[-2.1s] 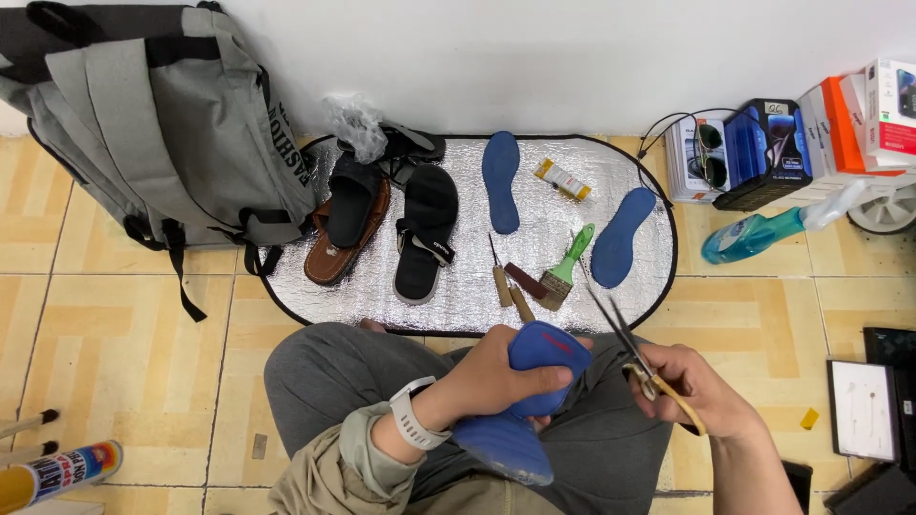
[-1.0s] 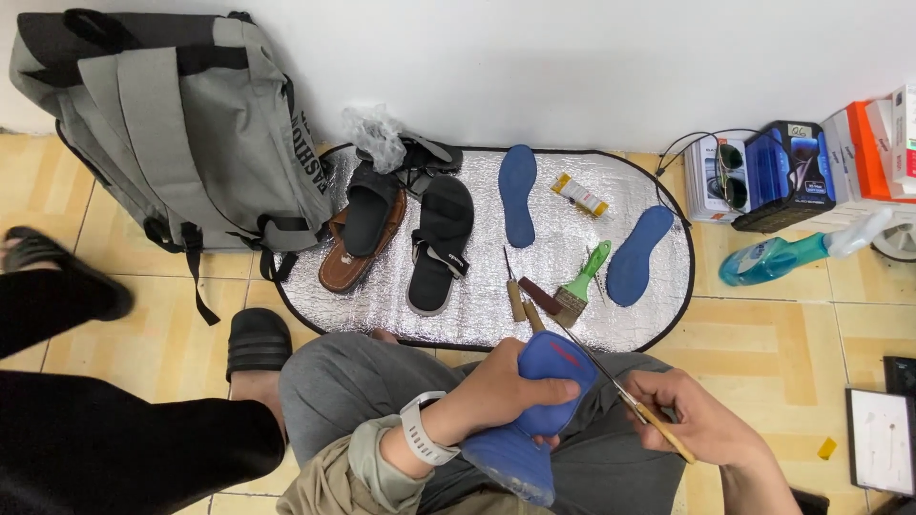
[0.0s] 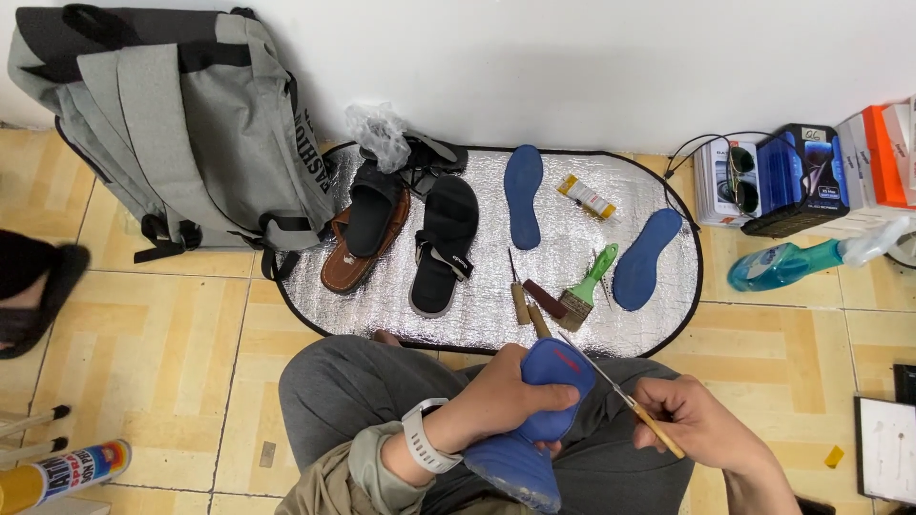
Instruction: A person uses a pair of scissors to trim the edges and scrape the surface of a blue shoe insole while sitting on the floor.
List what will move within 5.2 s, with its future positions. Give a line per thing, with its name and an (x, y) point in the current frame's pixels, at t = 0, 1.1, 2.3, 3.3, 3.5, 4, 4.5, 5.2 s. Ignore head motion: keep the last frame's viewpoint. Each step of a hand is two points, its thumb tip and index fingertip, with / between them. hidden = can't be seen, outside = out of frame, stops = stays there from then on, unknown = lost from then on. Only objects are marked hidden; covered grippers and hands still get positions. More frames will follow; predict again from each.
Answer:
blue soleless shoe with a padded tongue: (532, 422) (535, 436) (540, 502) (524, 472) (521, 452) (521, 430) (520, 429) (497, 434)
scissors with tan handles: (621, 393) (627, 408) (642, 446) (643, 437) (639, 425) (630, 405) (630, 401) (628, 360)
left hand: (572, 401)/(561, 402) (576, 416)/(566, 414) (583, 487)/(583, 467) (573, 456)/(600, 419) (567, 434)/(596, 397) (557, 402)/(590, 375) (560, 404)/(587, 377) (547, 399)/(543, 317)
right hand: (628, 434)/(651, 435) (640, 455)/(657, 442) (644, 501)/(675, 493) (652, 486)/(681, 463) (647, 474)/(680, 452) (638, 446)/(668, 428) (642, 434)/(672, 427) (621, 386)/(665, 379)

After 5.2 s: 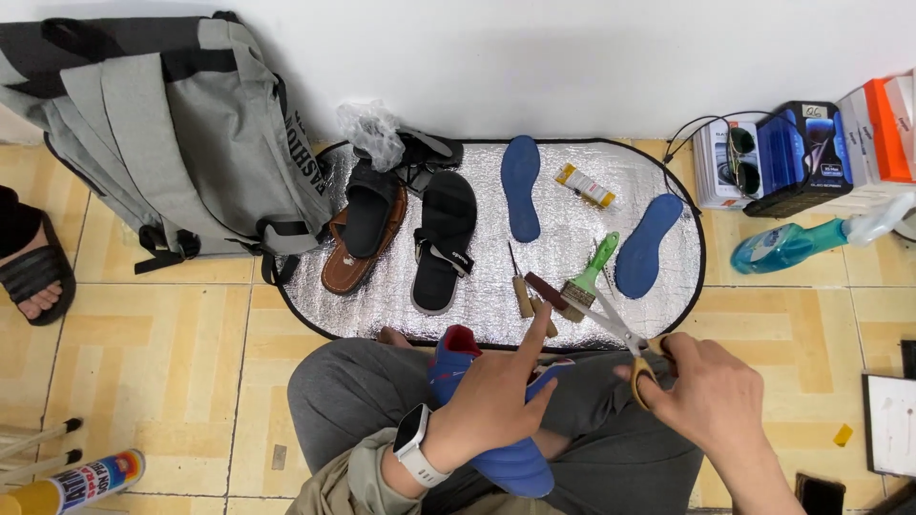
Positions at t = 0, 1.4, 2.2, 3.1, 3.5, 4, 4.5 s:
blue soleless shoe with a padded tongue: (501, 418) (540, 401) (527, 400) (520, 401) (523, 402) (523, 407) (520, 410)
scissors with tan handles: (631, 340) (661, 328) (616, 395) (603, 385) (603, 386) (601, 385) (611, 390)
left hand: (549, 382)/(543, 302) (563, 371)/(570, 365) (563, 377)/(571, 360) (550, 363)/(559, 362) (550, 361)/(561, 356) (553, 366)/(562, 363) (551, 374)/(563, 368)
right hand: (625, 367)/(669, 358) (606, 344)/(620, 334) (631, 421)/(588, 416) (608, 424)/(615, 427) (606, 421)/(612, 424) (602, 428)/(616, 427) (621, 425)/(625, 431)

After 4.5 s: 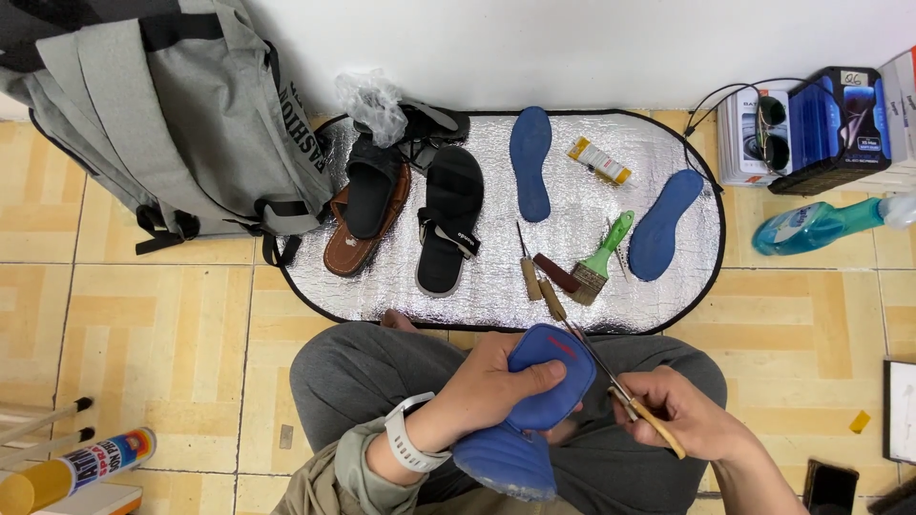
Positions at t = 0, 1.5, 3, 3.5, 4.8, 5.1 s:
blue soleless shoe with a padded tongue: (525, 412) (524, 422) (520, 426) (512, 442) (532, 368) (540, 364)
scissors with tan handles: (621, 391) (622, 392) (628, 398) (631, 405) (613, 359) (607, 335)
left hand: (558, 375)/(571, 369) (562, 391)/(569, 385) (566, 407)/(580, 394) (559, 425)/(576, 411) (526, 325)/(518, 303) (521, 320)/(520, 310)
right hand: (631, 429)/(635, 432) (633, 441)/(648, 438) (638, 444)/(661, 444) (644, 459)/(663, 453) (611, 410)/(580, 390) (613, 368)/(584, 361)

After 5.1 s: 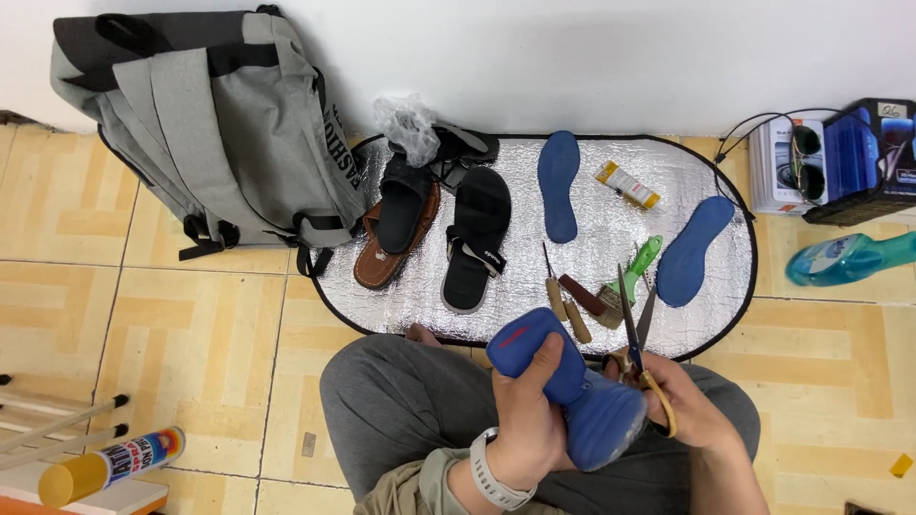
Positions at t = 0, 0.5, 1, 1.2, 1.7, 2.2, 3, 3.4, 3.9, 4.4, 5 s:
blue soleless shoe with a padded tongue: (568, 386) (587, 396) (595, 402) (594, 400) (594, 414) (600, 427) (603, 424) (605, 425) stops
scissors with tan handles: (635, 360) (627, 360) (656, 379) (658, 372) (633, 378) (643, 421) (641, 419) (640, 420) (642, 417) (641, 416) (637, 408)
left hand: (550, 342)/(549, 331) (573, 358)/(557, 357) (558, 361)/(539, 361) (548, 357)/(532, 369) (558, 369)/(535, 378) (566, 378)/(543, 375) (570, 377)/(556, 378) (572, 377)/(555, 380) stops
right hand: (642, 394)/(611, 385) (623, 394)/(614, 388) (663, 419)/(645, 414) (664, 410)/(662, 412) (632, 410)/(647, 417) (643, 454)/(664, 460) (642, 452)/(666, 464) (643, 451)/(663, 461) (653, 447)/(676, 461) (662, 453)/(675, 457) (638, 448)/(667, 448)

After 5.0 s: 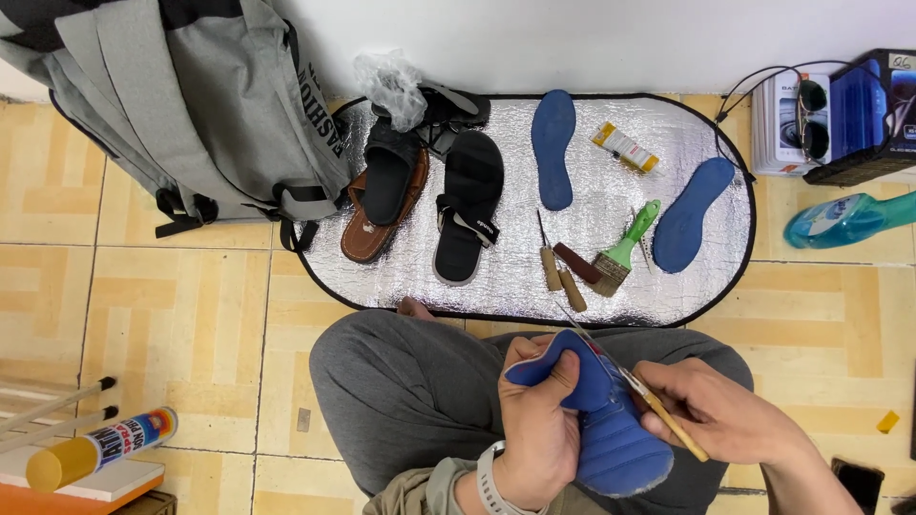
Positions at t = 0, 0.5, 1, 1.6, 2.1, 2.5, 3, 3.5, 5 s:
blue soleless shoe with a padded tongue: (601, 408) (600, 404) (601, 404) (602, 406) (591, 394) (576, 358) (566, 328) (644, 359) (498, 264)
scissors with tan handles: (633, 383) (630, 384) (632, 385) (633, 388) (657, 338) (689, 328) (714, 347) (807, 417) (630, 356)
left hand: (570, 358)/(552, 359) (570, 355)/(553, 354) (572, 356)/(552, 363) (573, 359)/(555, 363) (564, 353)/(537, 355) (542, 327)/(519, 327) (515, 290)/(519, 282) (557, 309)/(592, 291) (573, 311)/(539, 246)
right hand: (633, 424)/(662, 422) (630, 418)/(661, 429) (632, 419)/(656, 429) (632, 419)/(658, 431) (642, 381)/(646, 375) (676, 360)/(647, 351) (710, 370)/(650, 356) (677, 407)/(752, 352) (615, 389)/(623, 393)

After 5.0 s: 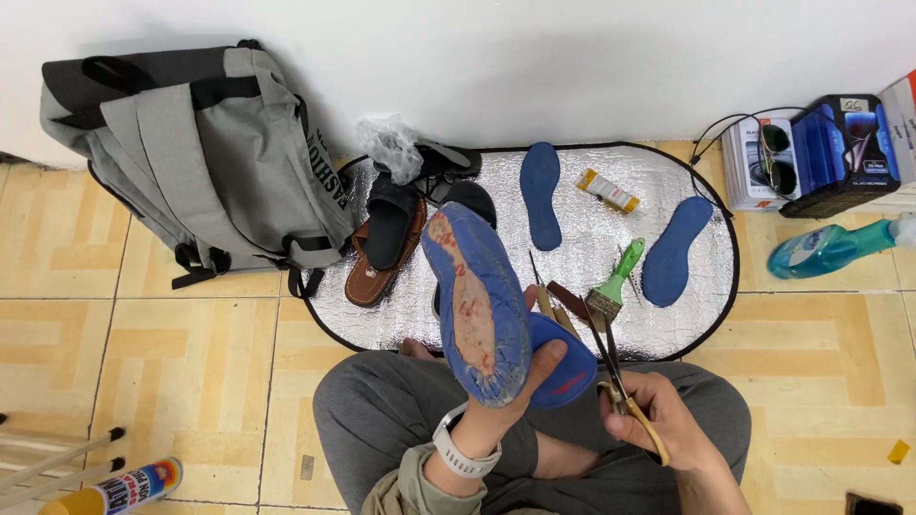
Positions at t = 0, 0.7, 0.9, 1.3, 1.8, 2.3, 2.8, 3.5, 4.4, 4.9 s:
blue soleless shoe with a padded tongue: (487, 308) (492, 304) (493, 306) (495, 308) (497, 313) (506, 315) stops
scissors with tan handles: (617, 389) (606, 401) (606, 403) (607, 403) (619, 390) (601, 409) stops
left hand: (557, 349)/(523, 290) (546, 354)/(530, 327) (546, 357)/(530, 329) (548, 360)/(529, 332) (546, 361)/(526, 325) (550, 362)/(526, 319) (553, 378)/(536, 339) (555, 382)/(529, 333) (551, 379)/(543, 347) (548, 380)/(539, 350)
right hand: (605, 422)/(614, 425) (596, 440)/(616, 443) (596, 441)/(617, 445) (597, 441)/(621, 447) (614, 431)/(617, 426) (601, 447)/(608, 443) (592, 448)/(610, 447) (590, 449)/(611, 452) (585, 444)/(609, 443) (591, 449)/(614, 449)

